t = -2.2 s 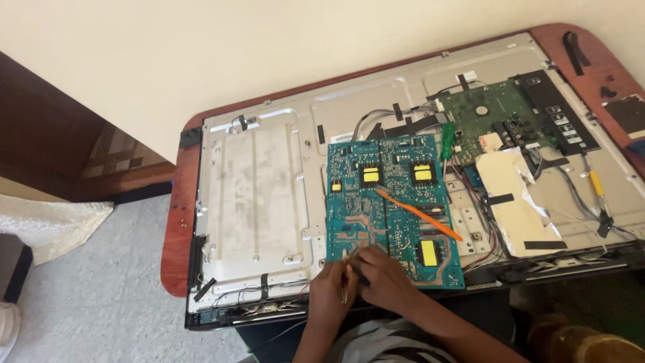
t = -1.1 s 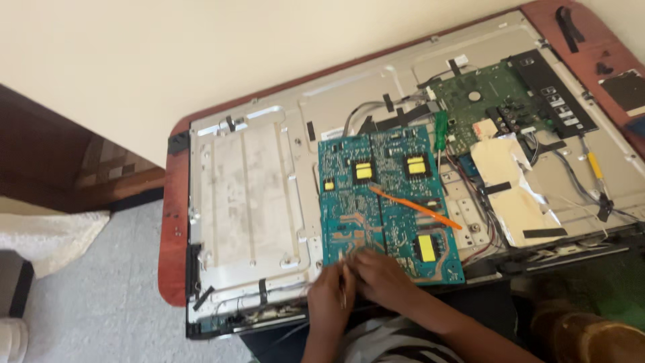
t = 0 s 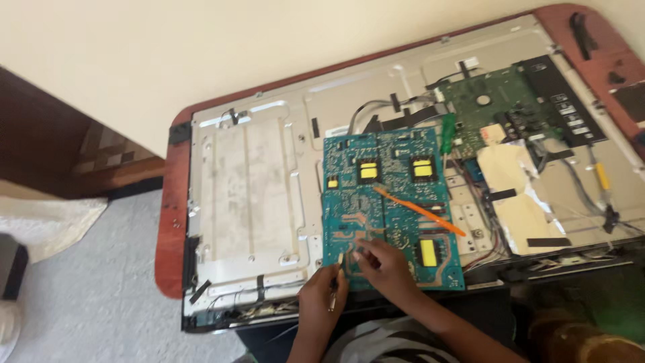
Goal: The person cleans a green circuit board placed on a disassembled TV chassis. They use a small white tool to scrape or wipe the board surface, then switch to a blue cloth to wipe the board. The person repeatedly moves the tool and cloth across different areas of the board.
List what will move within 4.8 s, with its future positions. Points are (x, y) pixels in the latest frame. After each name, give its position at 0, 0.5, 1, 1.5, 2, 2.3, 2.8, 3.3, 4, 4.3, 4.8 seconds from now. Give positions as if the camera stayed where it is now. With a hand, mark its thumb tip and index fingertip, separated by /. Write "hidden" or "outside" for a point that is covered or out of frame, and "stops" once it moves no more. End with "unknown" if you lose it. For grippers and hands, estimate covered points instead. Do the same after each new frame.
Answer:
small white scraping tool: (336, 282) (334, 271) (317, 269) (318, 260) (314, 264) (315, 254) (307, 261) (309, 280) (322, 270) (337, 278) (351, 268)
left hand: (341, 271)/(340, 266) (341, 264)/(340, 265) (324, 263)/(324, 257) (320, 258)/(324, 248) (320, 261)/(326, 251) (319, 256)/(321, 248) (318, 257)/(318, 250) (320, 274)/(319, 264) (330, 266)/(330, 259) (344, 268)/(340, 268) (354, 271)/(354, 264)
right hand: (354, 253)/(354, 237) (358, 255)/(355, 241) (358, 250)/(357, 238) (358, 250)/(356, 238) (360, 251)/(358, 239) (359, 254)/(356, 241) (357, 249)/(355, 239) (352, 257)/(349, 248) (357, 259)/(351, 249) (357, 257)/(353, 247) (330, 321)/(321, 296)

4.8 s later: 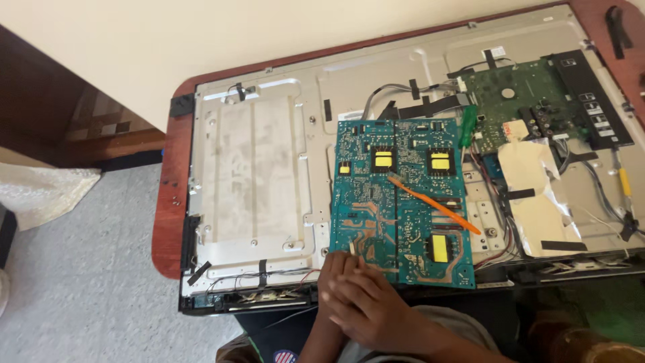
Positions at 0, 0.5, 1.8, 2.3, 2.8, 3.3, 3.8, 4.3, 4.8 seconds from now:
small white scraping tool: (354, 262) (345, 255) (359, 267) (375, 245) (380, 239) (377, 220) (379, 248) (378, 243) (383, 247)
left hand: (357, 266)/(357, 258) (352, 259)/(362, 253) (364, 279)/(337, 247) (361, 268)/(356, 266) (352, 267)/(355, 273) (336, 260)/(338, 268) (362, 266)/(319, 230) (364, 264)/(321, 228) (359, 255)/(339, 228)
right hand: (335, 318)/(327, 292) (321, 287)/(315, 271) (356, 277)/(351, 258) (379, 245)/(377, 230) (376, 246)/(370, 242) (388, 223)/(384, 224) (366, 248)/(366, 241) (366, 244)/(366, 239) (367, 244)/(371, 240)

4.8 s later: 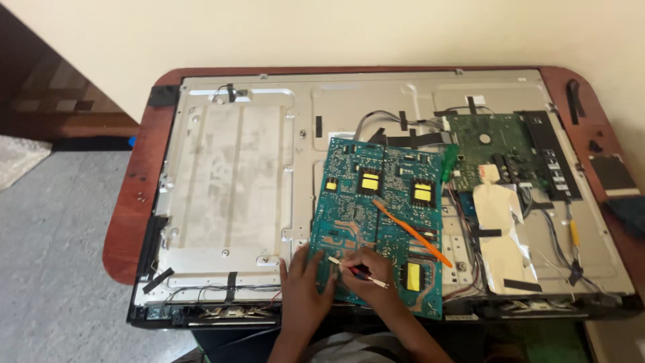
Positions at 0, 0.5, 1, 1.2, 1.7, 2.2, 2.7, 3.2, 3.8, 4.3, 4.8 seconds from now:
left hand: (333, 278)/(317, 248) (301, 257)/(295, 235) (299, 256)/(298, 241) (299, 256)/(298, 242) (300, 253)/(298, 238) (304, 258)/(297, 238) (305, 256)/(298, 238) (316, 255)/(307, 230) stops
right hand: (343, 268)/(348, 265) (344, 270)/(348, 265) (342, 268)/(345, 264) (343, 266)/(348, 264) (346, 266)/(349, 262) (344, 267)/(349, 263) (345, 263)/(352, 260) (335, 270)/(342, 264) (331, 266)/(337, 262) (333, 265)/(338, 262) (330, 263)/(334, 257)

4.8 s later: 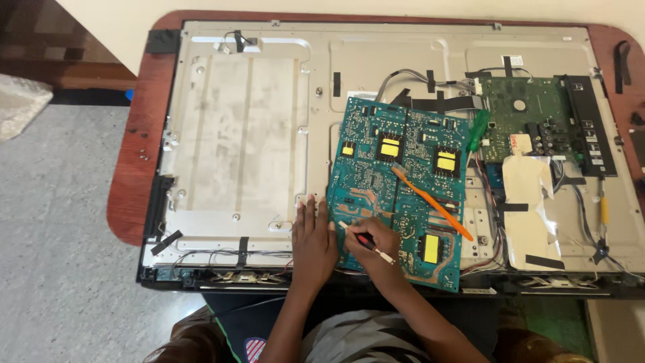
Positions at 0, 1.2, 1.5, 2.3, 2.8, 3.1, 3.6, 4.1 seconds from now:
small white scraping tool: (367, 243) (389, 159) (383, 183) (364, 256) (356, 255) (359, 252) (361, 251) (364, 248)
right hand: (348, 235)/(354, 229) (373, 161)/(373, 144) (331, 235)/(331, 219) (359, 260)/(364, 254) (348, 256)/(348, 246) (350, 254)/(352, 245) (346, 248)/(352, 243) (350, 241)/(353, 235)

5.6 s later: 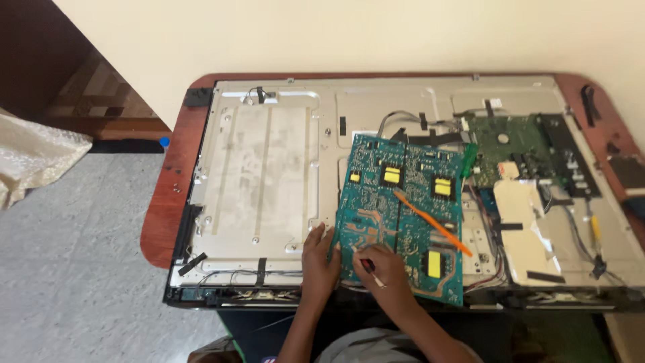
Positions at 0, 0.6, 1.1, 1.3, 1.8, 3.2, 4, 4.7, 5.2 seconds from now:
small white scraping tool: (368, 267) (367, 260) (365, 263) (366, 264) (365, 261) (346, 272) stops
left hand: (335, 248)/(330, 228) (335, 248)/(331, 228) (334, 248)/(329, 228) (333, 248)/(328, 228) (359, 275)/(360, 258) (353, 270)/(348, 259) (350, 271)/(350, 257) (352, 270)/(353, 259) (346, 265)/(346, 252)
right hand: (354, 256)/(358, 254) (354, 257)/(356, 252) (351, 256)/(352, 250) (350, 256)/(353, 250) (362, 264)/(356, 243) (357, 260)/(355, 240) (370, 242)/(366, 231) stops

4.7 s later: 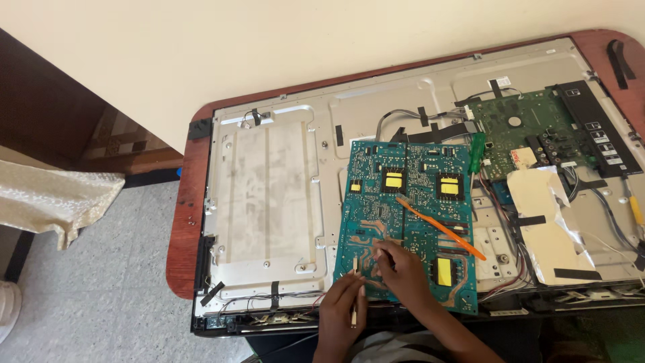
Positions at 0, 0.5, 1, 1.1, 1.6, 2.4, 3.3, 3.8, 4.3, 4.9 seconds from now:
left hand: (362, 289)/(362, 277) (355, 284)/(354, 271) (352, 283)/(352, 271) (351, 283)/(351, 272) (354, 287)/(355, 278) (352, 287)/(352, 276) (357, 281)/(353, 282) (358, 282)/(356, 281) (358, 274)/(355, 276) (361, 283)/(358, 283)
right hand: (379, 253)/(374, 243) (377, 253)/(374, 244) (375, 256)/(372, 245) (377, 254)/(373, 246) (371, 261)/(365, 236) (370, 262)/(372, 229) (375, 270)/(369, 231) (376, 270)/(370, 231) (376, 262)/(371, 224) (376, 258)/(372, 219)

